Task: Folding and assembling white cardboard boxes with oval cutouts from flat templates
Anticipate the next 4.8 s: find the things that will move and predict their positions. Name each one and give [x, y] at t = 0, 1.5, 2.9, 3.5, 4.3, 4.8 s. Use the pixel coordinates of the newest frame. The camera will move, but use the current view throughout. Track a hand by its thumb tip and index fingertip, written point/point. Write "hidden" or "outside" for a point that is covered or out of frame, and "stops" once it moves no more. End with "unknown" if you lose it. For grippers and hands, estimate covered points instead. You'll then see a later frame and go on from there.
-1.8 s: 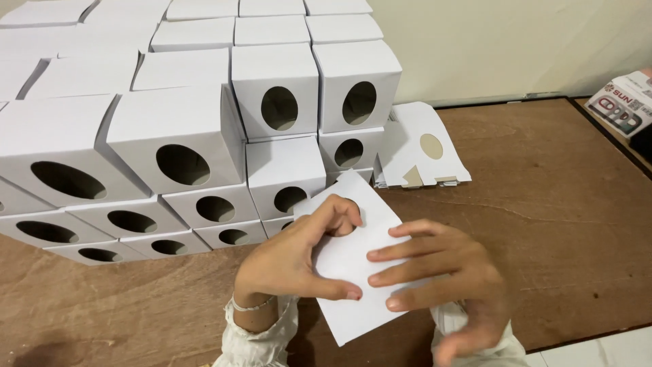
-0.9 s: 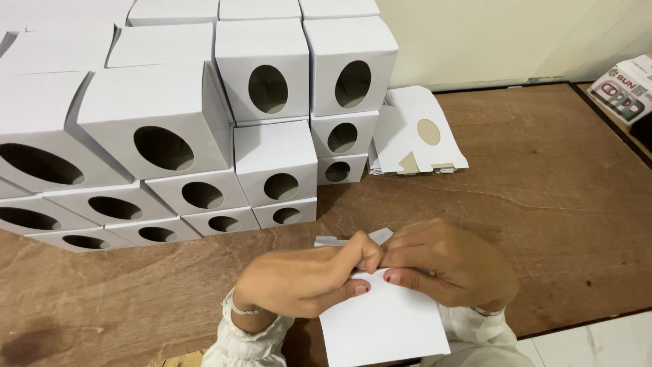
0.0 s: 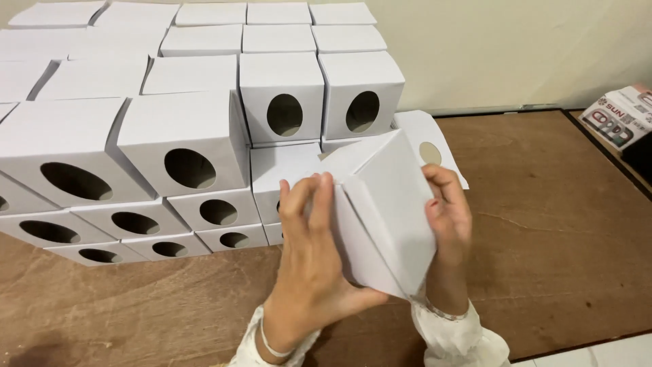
white cardboard box with oval cutout: [375, 214] [364, 228] [350, 211] [344, 200] [368, 198] [343, 204]
left hand: [404, 290]/[324, 182] [312, 273]/[307, 290] [296, 247]/[301, 232] [294, 220]/[304, 219] [297, 251]/[312, 232] [282, 230]/[291, 249]
right hand: [430, 201]/[425, 186] [392, 282]/[433, 200] [366, 246]/[406, 191] [363, 231]/[413, 173] [389, 264]/[444, 160] [368, 267]/[413, 168]

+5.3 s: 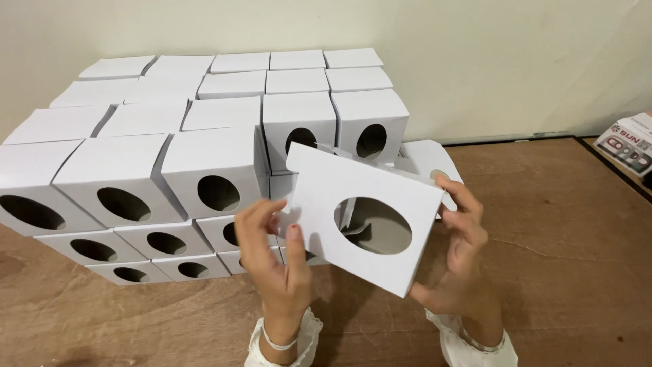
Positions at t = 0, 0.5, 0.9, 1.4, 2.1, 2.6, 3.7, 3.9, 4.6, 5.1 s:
white cardboard box with oval cutout: [365, 219] [383, 228] [364, 240] [344, 222] [403, 243] [388, 239] [395, 244] [400, 202] [371, 223] [376, 233]
left hand: [289, 225]/[281, 208] [324, 223]/[318, 196] [313, 234]/[306, 187] [301, 221]/[279, 190] [371, 281]/[368, 253] [330, 246]/[334, 269] [366, 306]/[330, 285] [306, 251]/[302, 251] [306, 238]/[316, 262] [394, 318]/[348, 310]
right hand: [389, 271]/[446, 214] [396, 269]/[424, 253] [379, 285]/[378, 270] [366, 348]/[399, 281] [434, 267]/[461, 198] [412, 272]/[453, 203] [452, 257]/[428, 212] [422, 251]/[458, 176] [386, 280]/[421, 198] [438, 297]/[412, 181]

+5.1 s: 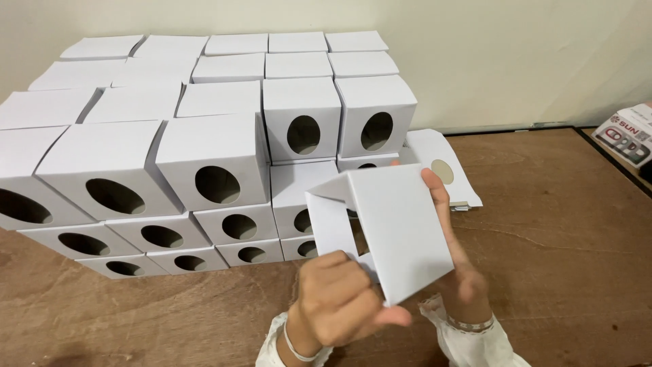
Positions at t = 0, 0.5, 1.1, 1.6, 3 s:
white cardboard box with oval cutout: [387, 229] [413, 242] [368, 199] [381, 191] [417, 209]
left hand: [409, 320]/[357, 310] [315, 237]/[321, 222] [353, 229]/[351, 247] [350, 238]/[360, 218] [380, 243]/[384, 241]
right hand: [458, 299]/[423, 173] [433, 253]/[432, 162] [378, 243]/[399, 214] [396, 231]/[404, 205] [417, 242]/[452, 174]

